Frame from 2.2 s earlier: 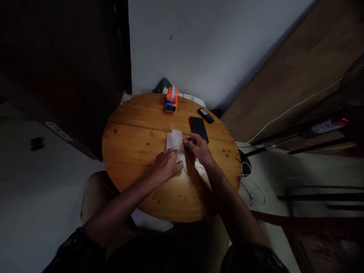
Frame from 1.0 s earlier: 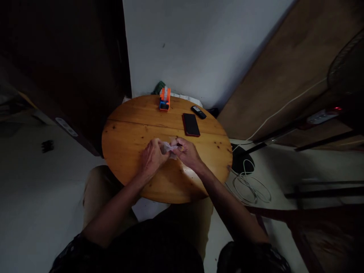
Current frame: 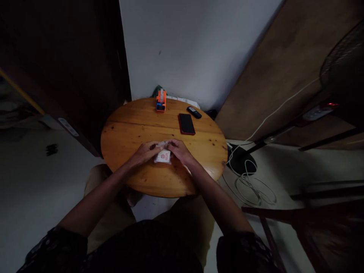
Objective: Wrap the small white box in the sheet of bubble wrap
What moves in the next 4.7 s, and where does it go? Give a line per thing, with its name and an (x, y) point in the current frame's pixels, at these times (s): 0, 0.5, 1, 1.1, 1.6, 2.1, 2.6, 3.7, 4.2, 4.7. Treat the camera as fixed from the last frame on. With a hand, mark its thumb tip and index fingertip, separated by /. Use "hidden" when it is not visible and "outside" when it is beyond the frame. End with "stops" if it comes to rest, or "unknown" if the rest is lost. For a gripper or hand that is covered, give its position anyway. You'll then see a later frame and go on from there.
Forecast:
small white box: (163, 156) (164, 151) (163, 143) (164, 143) (161, 142) (161, 143) (163, 141) stops
sheet of bubble wrap: (163, 154) (164, 152) (164, 144) (164, 144) (162, 144) (161, 144) (163, 143) stops
left hand: (162, 149)/(163, 148) (163, 149)/(159, 134) (161, 139)/(159, 129) (161, 139)/(159, 128) (160, 138)/(160, 130) (160, 139)/(160, 131) (157, 136)/(157, 129) (161, 141)/(160, 136) stops
right hand: (163, 145)/(165, 145) (165, 141)/(165, 143) (164, 135)/(162, 137) (164, 136)/(162, 137) (165, 143)/(161, 141) (164, 143)/(162, 143) (176, 130)/(174, 132) (169, 131)/(169, 130) (167, 131)/(166, 127) (168, 136)/(161, 138)

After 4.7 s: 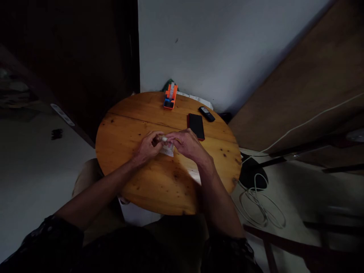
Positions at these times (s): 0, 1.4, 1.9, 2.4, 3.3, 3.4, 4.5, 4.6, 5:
small white box: (167, 146) (165, 143) (166, 145) (167, 153) hidden hidden hidden (163, 154) (163, 152)
sheet of bubble wrap: (167, 148) (165, 145) (167, 148) (168, 149) (163, 156) (163, 155) (163, 147) (164, 146) (165, 141)
left hand: (163, 143)/(164, 136) (159, 142)/(161, 138) (163, 144)/(163, 137) (164, 146)/(164, 134) (166, 144)/(162, 145) (165, 142)/(160, 143) (161, 143)/(165, 131) (162, 143)/(165, 130) (157, 136)/(151, 125)
right hand: (171, 140)/(163, 140) (168, 148)/(167, 138) (171, 138)/(169, 139) (175, 128)/(175, 131) (178, 129)/(177, 126) (173, 138)/(172, 128) (163, 136)/(165, 133) (167, 135)/(167, 134) (177, 130)/(175, 131)

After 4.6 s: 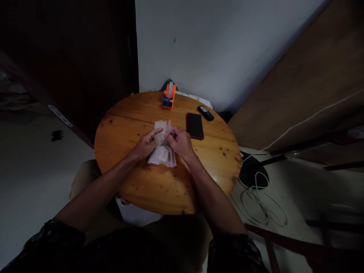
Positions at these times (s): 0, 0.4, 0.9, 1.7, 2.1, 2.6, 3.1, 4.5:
small white box: (162, 154) (162, 152) (163, 149) (163, 149) (163, 149) (163, 149) (163, 146) (205, 150)
sheet of bubble wrap: (163, 146) (164, 141) (164, 137) (166, 140) (159, 148) (162, 152) (161, 151) (155, 147)
left hand: (160, 143)/(164, 130) (155, 136)/(150, 125) (143, 135)/(143, 130) (148, 153)/(155, 141) (154, 149)/(155, 140) (161, 167)/(160, 137) (161, 168)/(159, 134) (166, 170)/(165, 147)
right hand: (166, 134)/(166, 134) (176, 129)/(174, 130) (185, 129)/(182, 127) (185, 134)/(184, 126) (184, 136)/(183, 128) (183, 136)/(184, 129) (162, 152)/(161, 142) (158, 149)/(164, 148)

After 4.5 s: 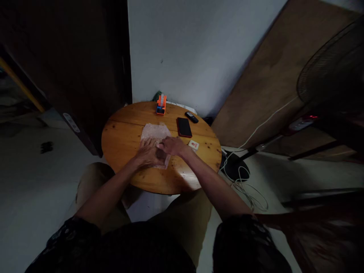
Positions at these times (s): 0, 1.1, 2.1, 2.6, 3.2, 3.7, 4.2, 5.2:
small white box: (193, 145) (193, 145) (172, 137) (160, 145) (161, 146) (161, 146) (162, 144) (162, 147)
sheet of bubble wrap: (155, 145) (159, 146) (159, 146) (159, 146) (159, 146) (159, 146) (161, 138) (163, 140)
left hand: (165, 163)/(162, 146) (174, 162)/(177, 148) (171, 164)/(174, 150) (157, 159)/(157, 139) (157, 159)/(158, 140) (147, 168)/(152, 164) (153, 147)/(154, 148) (160, 143)/(156, 145)
right hand: (157, 146)/(162, 147) (174, 155)/(175, 148) (172, 134)/(173, 135) (160, 151)/(159, 138) (163, 152)/(160, 142) (163, 151)/(160, 141) (167, 141)/(163, 137) (166, 144)/(168, 146)

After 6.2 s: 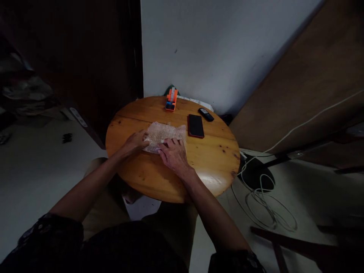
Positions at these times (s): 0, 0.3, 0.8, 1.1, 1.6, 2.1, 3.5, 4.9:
sheet of bubble wrap: (164, 138) (164, 139) (170, 136) (170, 136) (173, 140) (172, 139) (168, 137) (169, 136)
left hand: (148, 143)/(148, 136) (147, 144)/(143, 143) (160, 141)/(161, 140) (164, 146)/(166, 146) (165, 148)/(166, 149) (166, 149)/(167, 148) (168, 144)/(171, 137) (166, 147)/(172, 143)
right hand: (159, 150)/(158, 146) (159, 149)/(158, 146) (161, 150)/(160, 144) (169, 148)/(164, 143) (180, 145)/(188, 137) unknown

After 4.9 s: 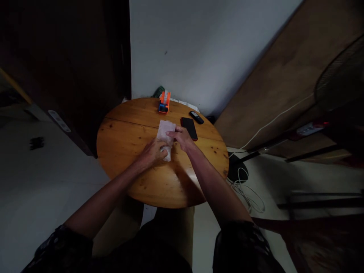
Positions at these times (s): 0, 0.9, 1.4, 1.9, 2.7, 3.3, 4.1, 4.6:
small white box: hidden hidden hidden (164, 154) (161, 150) (161, 149) stops
sheet of bubble wrap: (166, 140) (162, 154) (164, 155) (164, 148) (161, 150) (161, 149) (159, 149) (158, 149)
left hand: (164, 151)/(168, 147) (158, 158)/(164, 146) (161, 157)/(164, 149) (165, 151)/(165, 139) (161, 143)/(158, 133) (161, 148)/(157, 132) (160, 147)/(159, 144) (158, 149)/(160, 145)

